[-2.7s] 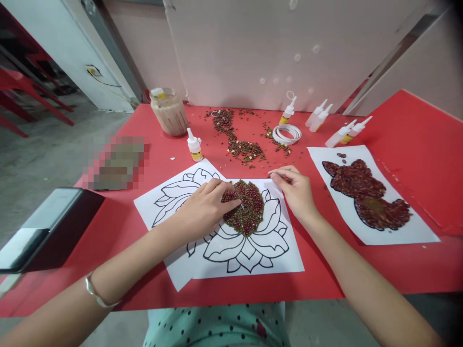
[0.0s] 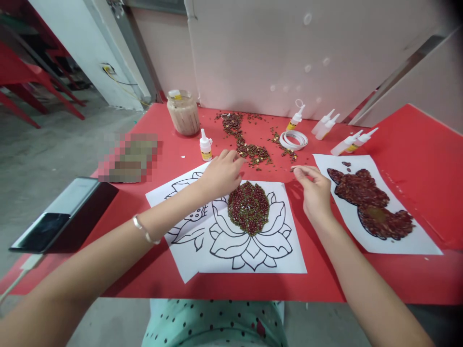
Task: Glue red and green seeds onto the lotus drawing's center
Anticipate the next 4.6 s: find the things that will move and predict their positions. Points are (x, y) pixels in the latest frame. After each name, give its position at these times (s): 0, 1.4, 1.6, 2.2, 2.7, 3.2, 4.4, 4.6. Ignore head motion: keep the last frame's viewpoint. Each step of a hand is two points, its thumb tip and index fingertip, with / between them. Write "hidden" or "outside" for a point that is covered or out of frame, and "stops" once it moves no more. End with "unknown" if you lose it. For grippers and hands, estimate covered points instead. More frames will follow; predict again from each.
left hand: (240, 173)/(244, 163) (245, 158)/(245, 154) (249, 161)/(247, 159) (246, 196)/(249, 199) (250, 201)/(250, 205) (245, 200)/(249, 207) (242, 199)/(244, 206) (243, 200)/(243, 206)

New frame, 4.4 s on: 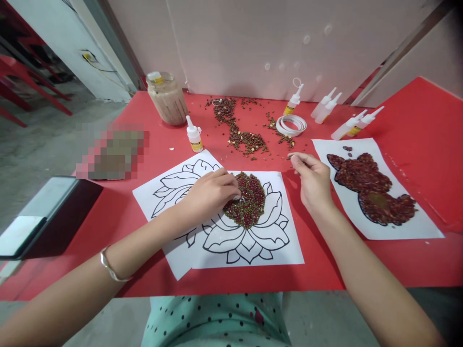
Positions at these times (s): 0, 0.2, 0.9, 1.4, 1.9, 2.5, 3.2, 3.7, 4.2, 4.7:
small thin white stick: (290, 155) (290, 155) (289, 155) (289, 155) (277, 163) (240, 194) stops
left hand: (235, 192)/(238, 199) (236, 194)/(237, 200) (240, 196)/(237, 200) (236, 196)/(234, 201) (227, 194)/(233, 187) (215, 182)/(220, 177) (216, 185)/(222, 179) (216, 184)/(223, 179) stops
right hand: (292, 156)/(289, 156) (292, 156)/(289, 156) (291, 156)/(289, 156) (291, 157)/(289, 156) (276, 166)/(274, 164) (241, 193)/(238, 193) stops

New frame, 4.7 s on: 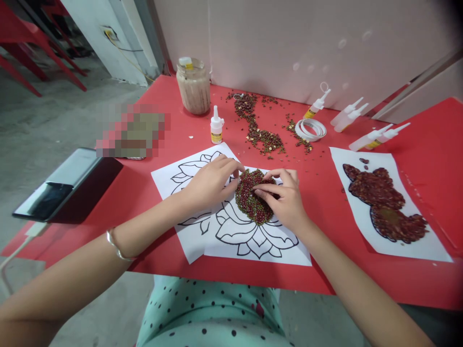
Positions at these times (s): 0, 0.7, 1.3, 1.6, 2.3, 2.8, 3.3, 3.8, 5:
small thin white stick: (255, 190) (253, 190) (258, 188) (302, 162) (339, 157) (332, 157) (329, 157) stops
left hand: (236, 179)/(242, 175) (237, 179)/(243, 176) (237, 181)/(244, 178) (240, 180)/(246, 176) (251, 160)/(253, 144) (247, 146)/(246, 149) (251, 183)/(251, 188) (247, 191)/(251, 192) (246, 187)/(255, 179)
right hand: (257, 189)/(253, 189) (256, 190)/(252, 191) (262, 188)/(256, 189) (306, 163)/(303, 164) (341, 156)/(343, 157) (332, 155)/(331, 159) (332, 155)/(329, 160) (331, 156)/(330, 159) (329, 158)/(327, 159)

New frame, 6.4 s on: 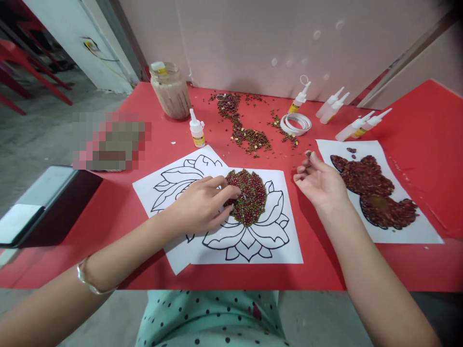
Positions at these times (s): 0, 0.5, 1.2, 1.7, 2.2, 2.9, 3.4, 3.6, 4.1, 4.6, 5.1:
small thin white stick: (307, 152) (308, 152) (239, 192) (238, 193) (237, 192) (236, 193) (237, 194) (237, 194) (247, 184) (314, 149) (307, 153)
left hand: (230, 204)/(237, 196) (229, 203)/(237, 195) (220, 189)/(225, 184) (221, 190)/(226, 185) (222, 191)/(227, 185) (221, 191)/(226, 184) (222, 191)/(227, 184) (222, 191)/(227, 184) (223, 199)/(231, 193) (223, 195)/(231, 190) (240, 144)/(242, 139)
right hand: (309, 149)/(309, 154) (309, 150)/(309, 154) (240, 191)/(237, 193) (240, 192)/(237, 193) (240, 191)/(235, 193) (238, 193)/(235, 195) (239, 192)/(236, 194) (239, 193)/(236, 194) (250, 184)/(245, 183) (315, 151)/(315, 149) (309, 153)/(309, 154)

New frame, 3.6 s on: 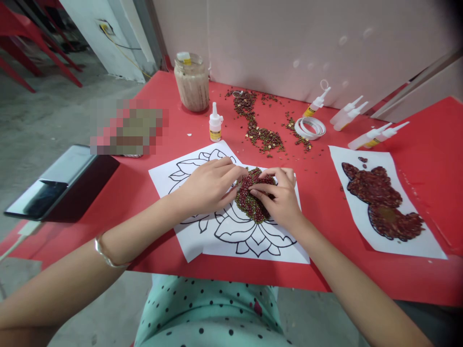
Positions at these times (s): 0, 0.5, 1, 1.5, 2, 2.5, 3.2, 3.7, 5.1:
small thin white stick: (250, 190) (262, 181) (332, 153) (323, 157) (323, 155) (321, 154) (321, 154) (321, 154) (317, 155)
left hand: (238, 185)/(243, 179) (240, 193)/(247, 188) (239, 189)/(246, 185) (255, 142)/(257, 137) (264, 135)/(264, 140) (266, 137)/(266, 139) (264, 153)/(264, 158) (259, 184)/(256, 190) (258, 187)/(255, 193)
right hand: (253, 189)/(249, 190) (264, 181)/(259, 180) (333, 155)/(332, 153) (326, 157)/(324, 158) (326, 155)/(324, 157) (325, 156)/(323, 157) (325, 155)/(323, 157) (325, 155)/(322, 158) (320, 156)/(316, 158)

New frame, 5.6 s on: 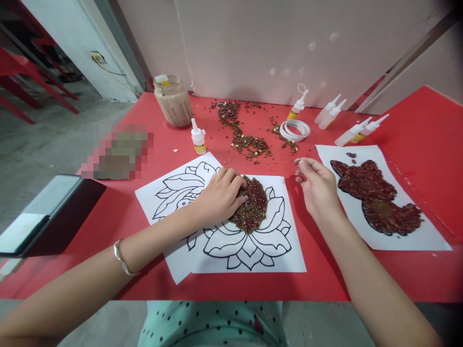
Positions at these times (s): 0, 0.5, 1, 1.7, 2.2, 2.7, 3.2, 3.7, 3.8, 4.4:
small thin white stick: (297, 160) (253, 188) (246, 198) (246, 198) (251, 191) (298, 162) stops
left hand: (244, 196)/(243, 191) (230, 185)/(229, 183) (226, 188)/(228, 183) (227, 189)/(230, 185) (230, 197)/(238, 198) (231, 181)/(237, 170) (245, 146)/(249, 147) (242, 146)/(247, 147) (244, 146)/(247, 147) (245, 158)/(243, 162)
right hand: (300, 161)/(298, 162) (255, 189)/(252, 188) (247, 197)/(243, 198) (248, 197)/(243, 199) (253, 192)/(249, 192) (300, 162)/(300, 162) stops

